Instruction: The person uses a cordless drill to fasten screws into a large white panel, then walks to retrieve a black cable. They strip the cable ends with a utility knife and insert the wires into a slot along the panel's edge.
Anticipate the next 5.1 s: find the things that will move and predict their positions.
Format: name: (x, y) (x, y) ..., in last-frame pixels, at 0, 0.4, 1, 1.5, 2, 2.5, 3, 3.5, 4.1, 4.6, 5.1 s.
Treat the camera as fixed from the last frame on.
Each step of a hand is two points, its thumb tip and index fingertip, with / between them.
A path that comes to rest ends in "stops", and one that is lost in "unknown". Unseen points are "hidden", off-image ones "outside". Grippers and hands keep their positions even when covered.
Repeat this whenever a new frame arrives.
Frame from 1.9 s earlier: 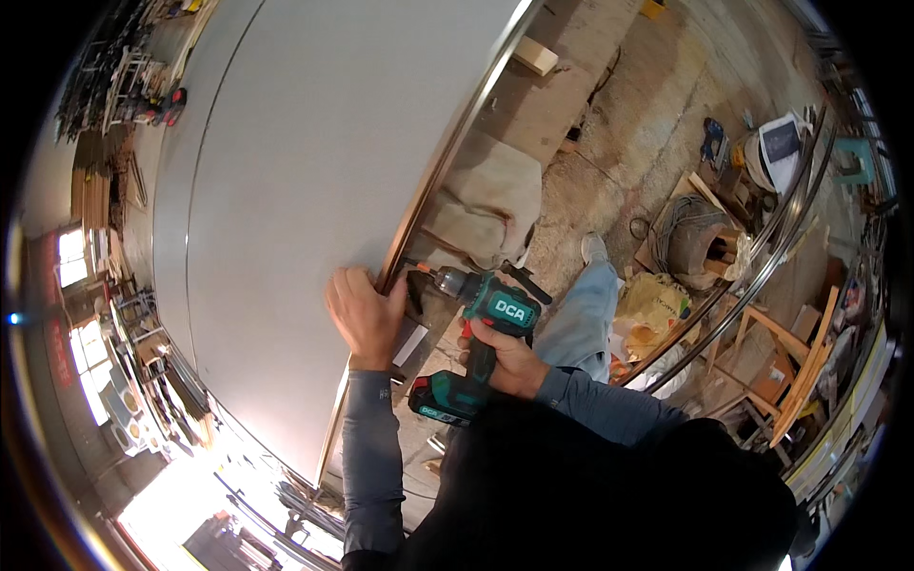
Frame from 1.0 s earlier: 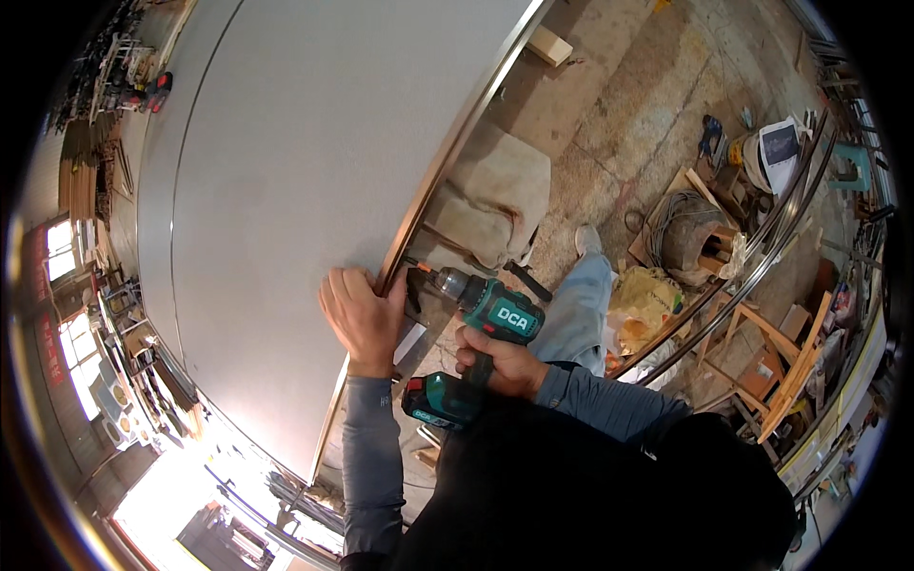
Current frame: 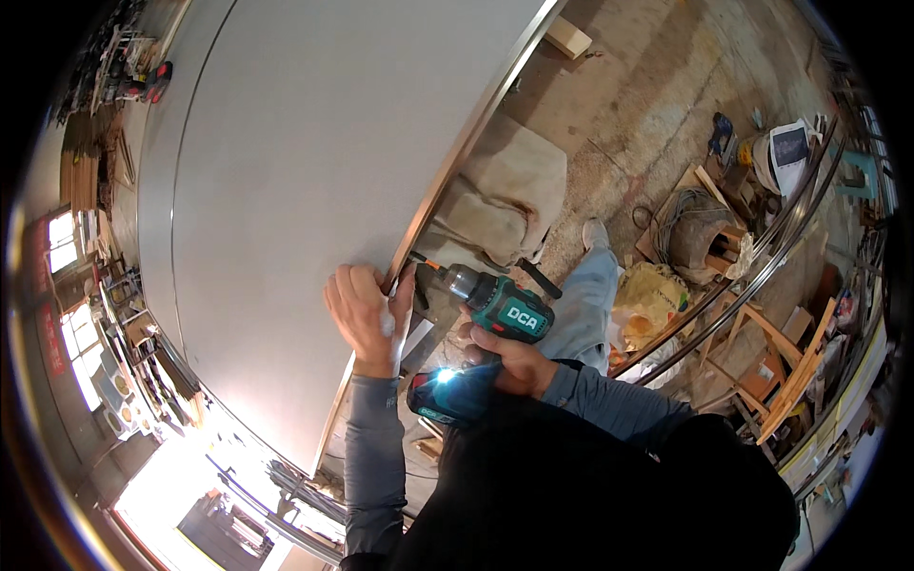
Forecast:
green cordless drill: (503, 317) (503, 312) (517, 361) (450, 467) (464, 484) (409, 494) (407, 501) (395, 504) (383, 487) (380, 472) (380, 479)
left hand: (408, 272)/(378, 285) (407, 274)/(378, 287) (394, 396)/(361, 381) (367, 446)/(366, 424) (381, 476)/(384, 468) (336, 459)/(344, 458) (338, 451)/(345, 451) (348, 456)/(357, 457) (322, 446)/(332, 444) (320, 440)/(328, 433) (317, 459)/(308, 461)
right hand: (478, 333)/(461, 312) (476, 324)/(461, 317) (496, 377)/(480, 352) (448, 476)/(444, 465) (465, 496)/(457, 486) (412, 497)/(396, 484) (406, 506)/(395, 491) (400, 505)/(380, 495) (394, 485)/(370, 480) (391, 468)/(363, 464) (384, 472)/(364, 465)

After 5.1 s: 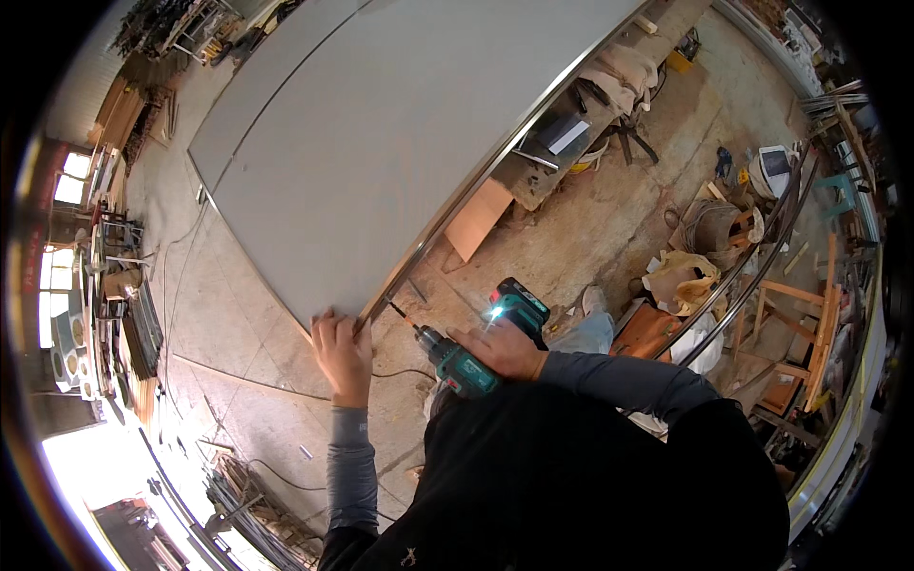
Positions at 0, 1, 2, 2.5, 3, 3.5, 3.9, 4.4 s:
green cordless drill: (467, 365) (461, 357) (463, 351) (461, 349) (460, 345) (460, 343) (490, 344) (563, 317)
left hand: (364, 324)/(351, 318) (360, 325)/(352, 321) (365, 324)/(357, 321) (364, 324)/(358, 321) (369, 322)/(359, 317) (373, 317)/(359, 312) (379, 314)/(361, 323) (352, 356)/(352, 346)
right hand: (474, 354)/(452, 328) (472, 346)/(447, 323) (475, 339)/(450, 317) (474, 337)/(446, 315) (474, 339)/(447, 313) (479, 345)/(446, 312) (494, 367)/(479, 317) (557, 338)/(557, 309)

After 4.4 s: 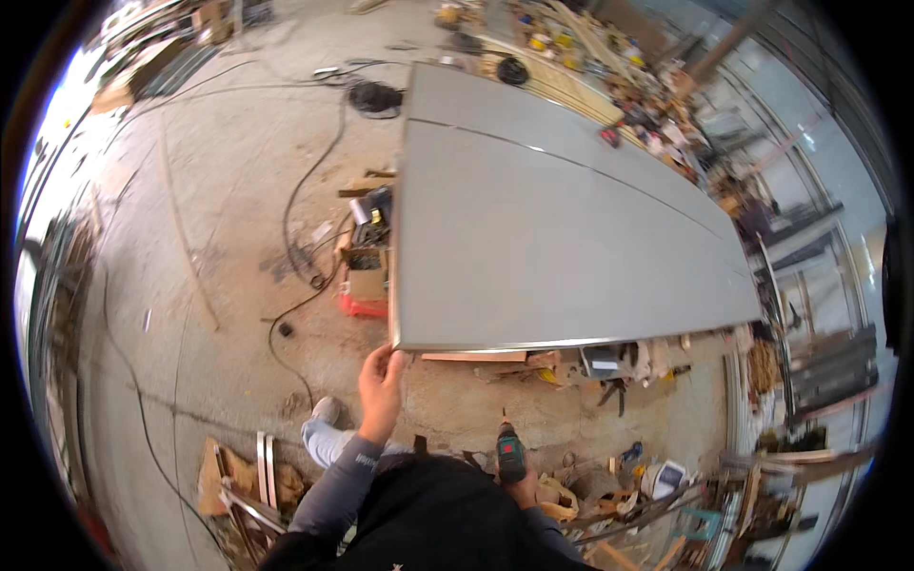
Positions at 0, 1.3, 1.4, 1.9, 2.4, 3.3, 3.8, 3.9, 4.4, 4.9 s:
green cordless drill: (511, 455) (604, 516) (601, 519) (660, 484) (694, 458) (756, 368) (757, 320) stops
left hand: (397, 355)/(393, 346) (654, 325)/(664, 306) (671, 325)/(681, 309) (713, 321)/(719, 313) (729, 321)/(734, 312) (755, 315)/(756, 307) stops
right hand: (497, 465)/(510, 447) (602, 512)/(603, 517) (603, 511)/(595, 516) (651, 481)/(643, 486) (693, 454)/(690, 456) (759, 365)/(754, 366) (759, 322)/(756, 320) stops

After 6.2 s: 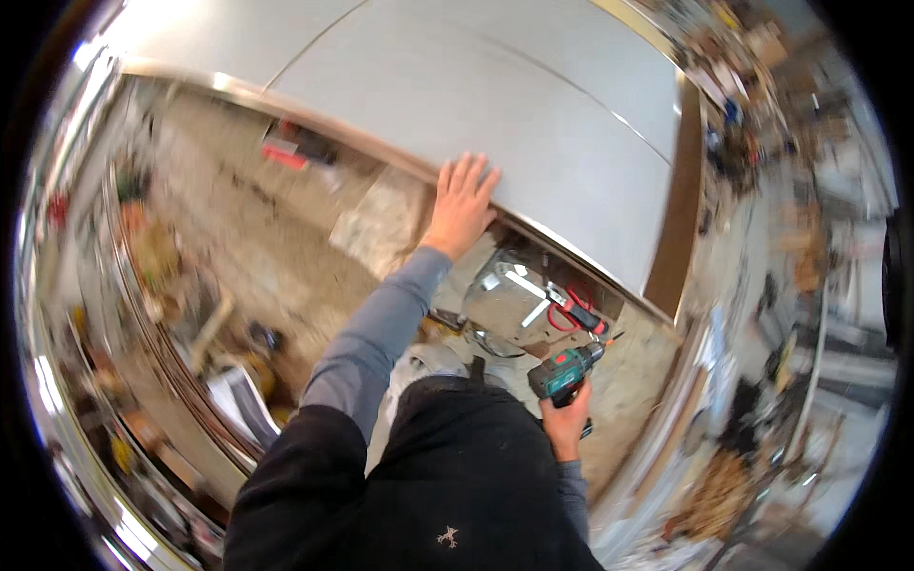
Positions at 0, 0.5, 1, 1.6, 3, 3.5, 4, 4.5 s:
green cordless drill: (563, 375) (501, 394) (501, 384) (575, 365) (460, 390) (418, 313) (341, 278) (342, 220)
left hand: (493, 208)/(499, 166) (444, 182)/(414, 154) (460, 185)/(414, 152) (451, 185)/(403, 151) (386, 405)/(380, 402) (345, 489)/(350, 490) (336, 461)/(344, 460) (314, 427)/(324, 428)
right hand: (544, 396)/(577, 370) (494, 423)/(512, 377) (499, 402)/(512, 355) (575, 384)/(585, 344) (467, 410)/(459, 374) (418, 330)/(428, 304) (346, 295)/(353, 269) (341, 238)/(353, 208)

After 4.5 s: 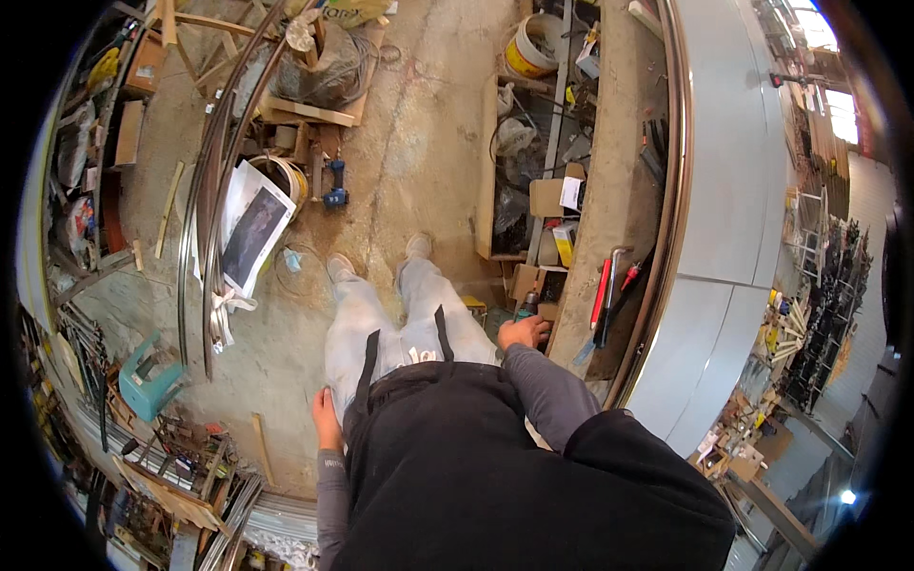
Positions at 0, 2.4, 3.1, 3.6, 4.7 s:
left hand: (328, 391)/(328, 388) (324, 102)/(326, 113) outside outside outside
right hand: (511, 322)/(541, 317) (528, 63)/(527, 72) outside unknown

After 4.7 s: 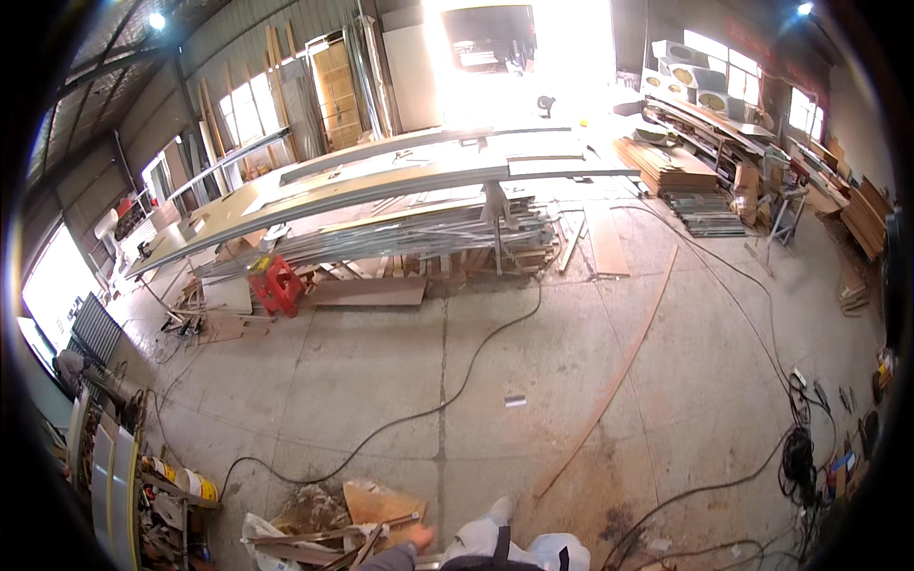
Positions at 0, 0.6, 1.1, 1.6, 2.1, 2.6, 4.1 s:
tangled black cable bundle: (797, 457) (797, 457) (797, 457) (797, 457) (797, 457) (797, 457) (823, 439)
left hand: (434, 531)/(431, 535) (591, 402)/(582, 405) (619, 374)/(613, 382) (743, 312)/(740, 314) (810, 374)/(806, 374) (827, 384)/(821, 382) (831, 424)/(825, 430)
right hand: (612, 564)/(624, 560) (700, 457)/(705, 462) (729, 481)/(723, 485) (710, 457)/(706, 456) (810, 475)/(806, 479) (809, 447)/(807, 445) (872, 347)/(872, 353)

